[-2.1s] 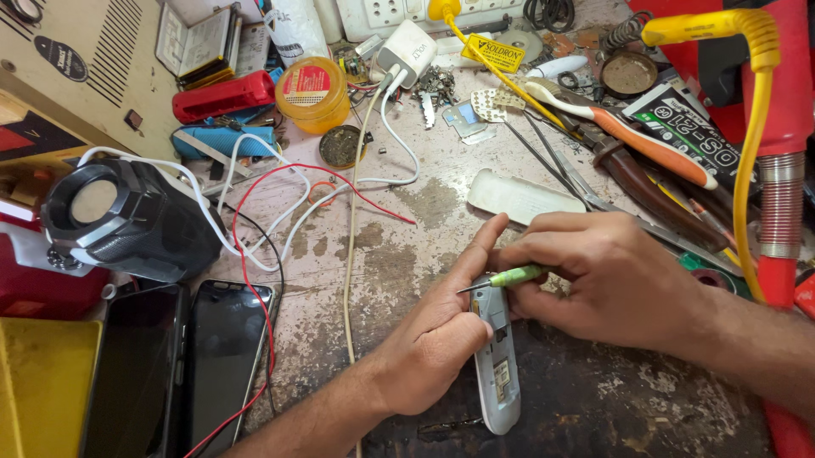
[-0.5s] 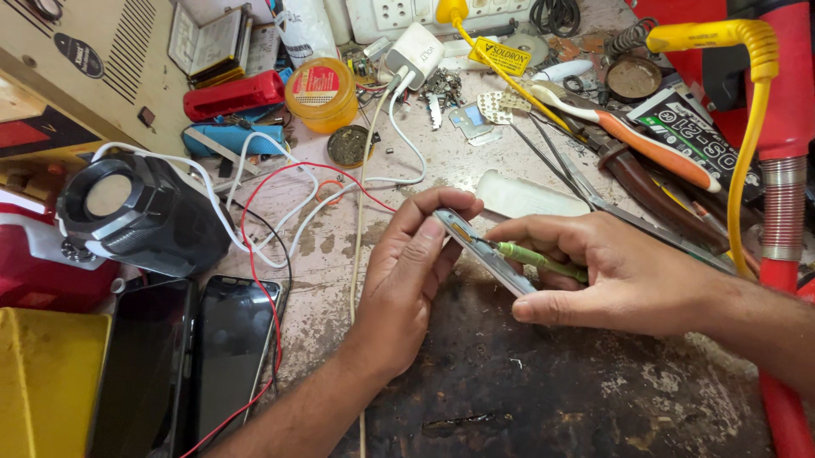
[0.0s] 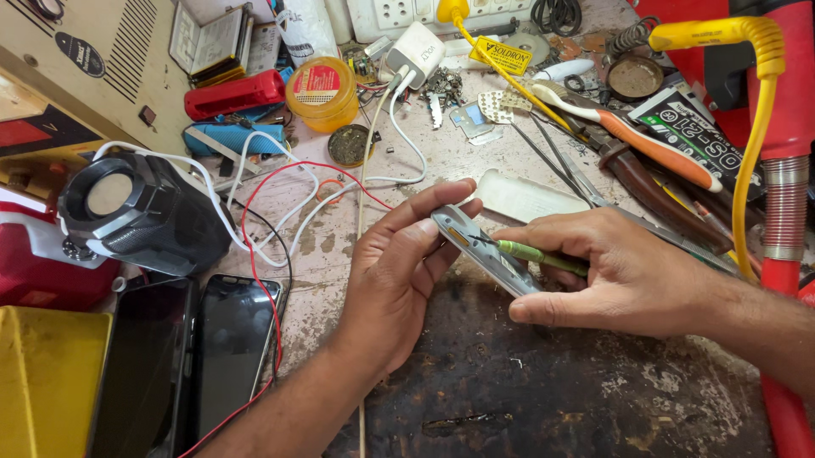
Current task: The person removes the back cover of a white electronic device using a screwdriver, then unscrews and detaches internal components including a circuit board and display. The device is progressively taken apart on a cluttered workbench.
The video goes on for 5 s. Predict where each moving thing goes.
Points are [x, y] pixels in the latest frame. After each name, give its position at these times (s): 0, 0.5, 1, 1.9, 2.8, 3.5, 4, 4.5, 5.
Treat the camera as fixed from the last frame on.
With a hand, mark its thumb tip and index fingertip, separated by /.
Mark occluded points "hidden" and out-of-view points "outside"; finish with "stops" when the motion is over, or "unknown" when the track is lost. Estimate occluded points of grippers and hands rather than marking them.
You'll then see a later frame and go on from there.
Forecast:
white phone body with blue circuit board: [484, 257] [487, 258] [483, 266] [507, 253] [484, 256] [468, 247] [465, 254] [459, 269] [466, 269]
grey plastic phone back housing: [489, 252] [492, 254] [487, 262] [515, 255] [492, 247] [475, 244] [472, 252] [474, 262] [484, 266]
green precision screwdriver: [532, 254] [536, 256] [534, 272] [575, 289] [558, 285] [547, 333] [542, 340] [532, 360] [531, 358]
left hand: [429, 226]/[459, 195] [436, 231]/[465, 189] [433, 238]/[455, 206] [518, 288]/[472, 183] [506, 292]/[433, 176] [508, 300]/[423, 169] [491, 296]/[433, 181] [481, 306]/[450, 175] [476, 298]/[454, 182]
right hand: [516, 318]/[487, 243] [522, 317]/[481, 232] [519, 331]/[484, 240] [541, 282]/[515, 205] [530, 292]/[516, 237] [529, 300]/[516, 236] [517, 310]/[496, 232] [509, 339]/[490, 267] [512, 337]/[499, 269]

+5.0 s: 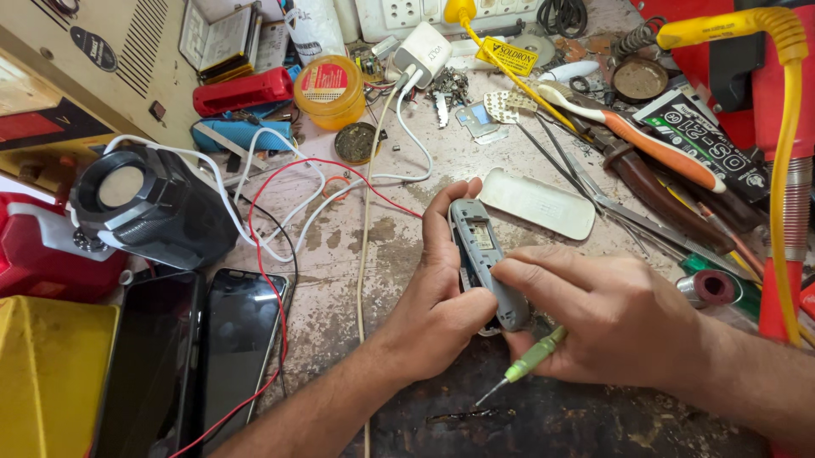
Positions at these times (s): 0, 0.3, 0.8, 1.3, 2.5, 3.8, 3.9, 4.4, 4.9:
white phone body with blue circuit board: [471, 267] [463, 264] [466, 271] [464, 271] [483, 228] [487, 228] [484, 235] [487, 257] [481, 269]
grey plastic phone back housing: [490, 263] [521, 231] [554, 176] [537, 185] stops
green precision screwdriver: [535, 355] [561, 295] [602, 164] [597, 185] [560, 230] [555, 230] [548, 237] [597, 176] [599, 182]
left hand: [481, 296]/[461, 181] [467, 282]/[455, 191] [447, 281]/[481, 192] [444, 276]/[469, 189] [446, 218]/[428, 200] [488, 262]/[443, 162] [497, 267]/[446, 162] [518, 293]/[464, 186] [518, 290]/[482, 202]
right hand: [516, 334]/[505, 267] [548, 272]/[535, 220] [592, 172]/[597, 146] [561, 190]/[566, 178] [537, 262]/[526, 227] [537, 268]/[521, 232] [534, 268]/[511, 227] [605, 224]/[569, 154] [576, 196]/[539, 186]

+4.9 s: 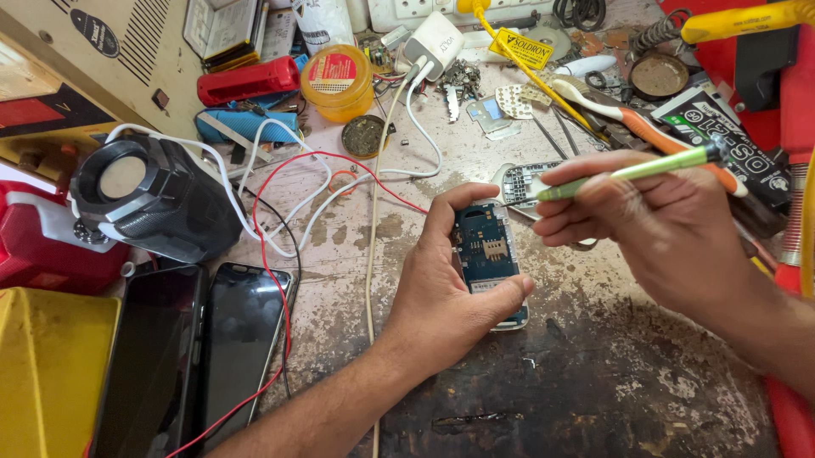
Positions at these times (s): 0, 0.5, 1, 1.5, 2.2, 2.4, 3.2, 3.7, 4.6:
white phone body with blue circuit board: [490, 265] [494, 270] [503, 278] [508, 283] [499, 283] [496, 280] [502, 271] [517, 289] [508, 306]
green precision screwdriver: [618, 177] [610, 216] [619, 237] [610, 287] [624, 182] [623, 189] [630, 180] [594, 182] [594, 189]
left hand: [529, 287]/[493, 196] [534, 293]/[495, 202] [542, 304]/[503, 205] [544, 302]/[505, 213] [544, 303]/[502, 220] [527, 296]/[510, 227] [518, 303]/[524, 240] [527, 321]/[534, 260] [517, 244]/[536, 288]
right hand: [593, 192]/[553, 181] [551, 235]/[543, 208] [545, 244]/[551, 214] [543, 268]/[536, 238] [569, 211]/[556, 194] [563, 224]/[554, 204] [579, 209]/[562, 197] [572, 205]/[553, 209] [569, 214]/[554, 230]

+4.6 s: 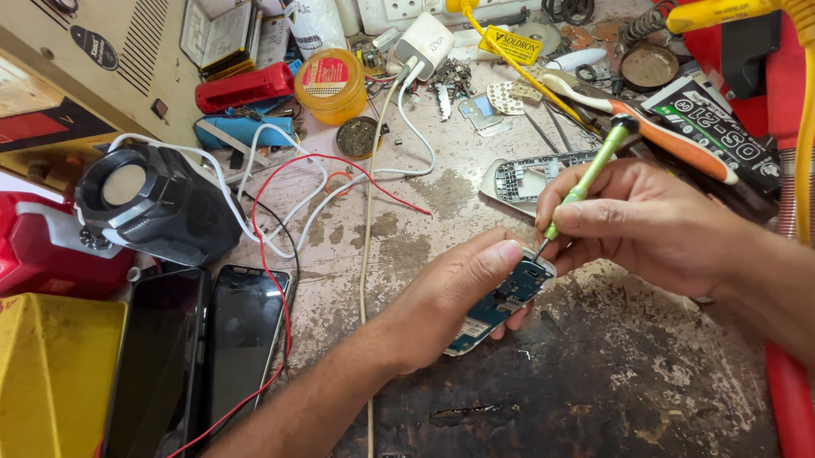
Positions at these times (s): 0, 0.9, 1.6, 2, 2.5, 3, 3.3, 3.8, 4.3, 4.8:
white phone body with blue circuit board: [502, 303] [498, 303] [477, 286] [505, 271] [519, 256] [484, 289] [477, 284] stops
green precision screwdriver: [586, 184] [584, 183] [636, 154] [610, 225] [622, 215] [664, 137] [618, 187] [611, 181] [618, 194] [613, 195]
left hand: [508, 242]/[530, 284] [491, 247]/[534, 305] [450, 220]/[521, 254] [482, 249]/[530, 247] [502, 265]/[534, 238] [440, 221]/[527, 253] [433, 217]/[522, 246] [434, 215]/[522, 246] [431, 218]/[517, 244] [423, 215]/[515, 234]
right hand: [561, 210]/[548, 226] [568, 209]/[555, 223] [584, 182]/[556, 182] [543, 245]/[588, 219] [545, 238]/[591, 200] [653, 145]/[584, 161] [582, 209]/[561, 196] [580, 200]/[551, 197] [569, 216]/[554, 197] [577, 214]/[553, 193]

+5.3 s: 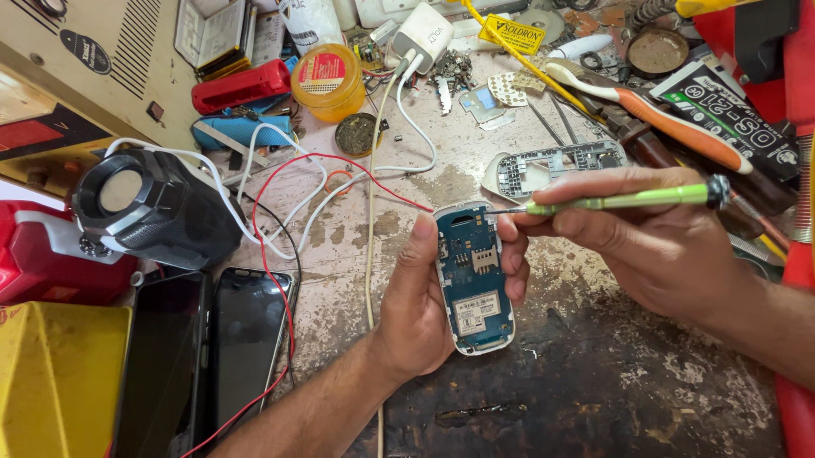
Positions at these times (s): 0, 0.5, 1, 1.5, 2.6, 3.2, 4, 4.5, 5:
white phone body with blue circuit board: [474, 279] [473, 286] [476, 287] [459, 275] [458, 280] [461, 282] [453, 237] [451, 239] [454, 228]
green precision screwdriver: [611, 202] [599, 187] [592, 183] [636, 232] [605, 245] [603, 231] [614, 252] [583, 246] [577, 229]
left hand: [414, 217]/[509, 232] [418, 217]/[515, 252] [421, 216]/[519, 261] [404, 204]/[494, 228] [409, 204]/[492, 236] [413, 205]/[497, 233] [393, 201]/[462, 183] [389, 194]/[448, 157] [381, 203]/[427, 149]
right hand: [566, 225]/[540, 203] [579, 204]/[534, 197] [577, 194]/[535, 201] [571, 234]/[565, 214] [549, 258]/[538, 236] [552, 254]/[540, 236] [546, 243]/[519, 220] [529, 247]/[517, 220] [522, 262]/[528, 244]

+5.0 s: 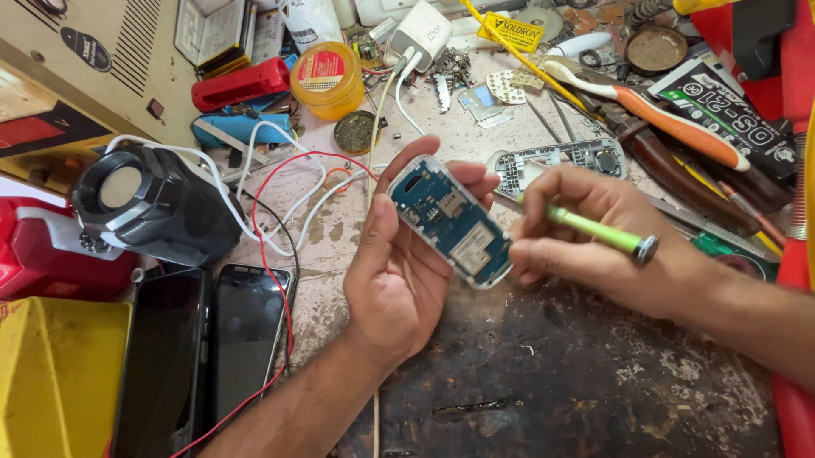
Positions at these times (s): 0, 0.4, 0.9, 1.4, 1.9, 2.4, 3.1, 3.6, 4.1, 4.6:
white phone body with blue circuit board: [451, 221] [442, 193] [440, 204] [444, 209] [438, 209] [450, 225] [470, 235] [464, 233] [470, 240] [477, 247]
green precision screwdriver: [576, 223] [627, 191] [632, 168] [608, 169] [570, 193] [552, 208] [577, 239] [570, 247] [617, 243] [617, 298]
left hand: [376, 196]/[423, 141] [479, 227]/[450, 181] [498, 248]/[432, 186] [500, 252]/[437, 192] [486, 246]/[425, 185] [477, 230]/[451, 201] [495, 251]/[488, 217] [491, 277]/[483, 211] [493, 270]/[479, 204] [494, 277]/[489, 224]
right hand: [520, 256]/[525, 238] [569, 193]/[542, 161] [572, 188]/[543, 174] [549, 201]/[530, 198] [534, 219]/[505, 217] [522, 242]/[494, 250] [527, 286]/[512, 265] [527, 293]/[521, 265] [550, 266]/[545, 226] [540, 273]/[539, 253]

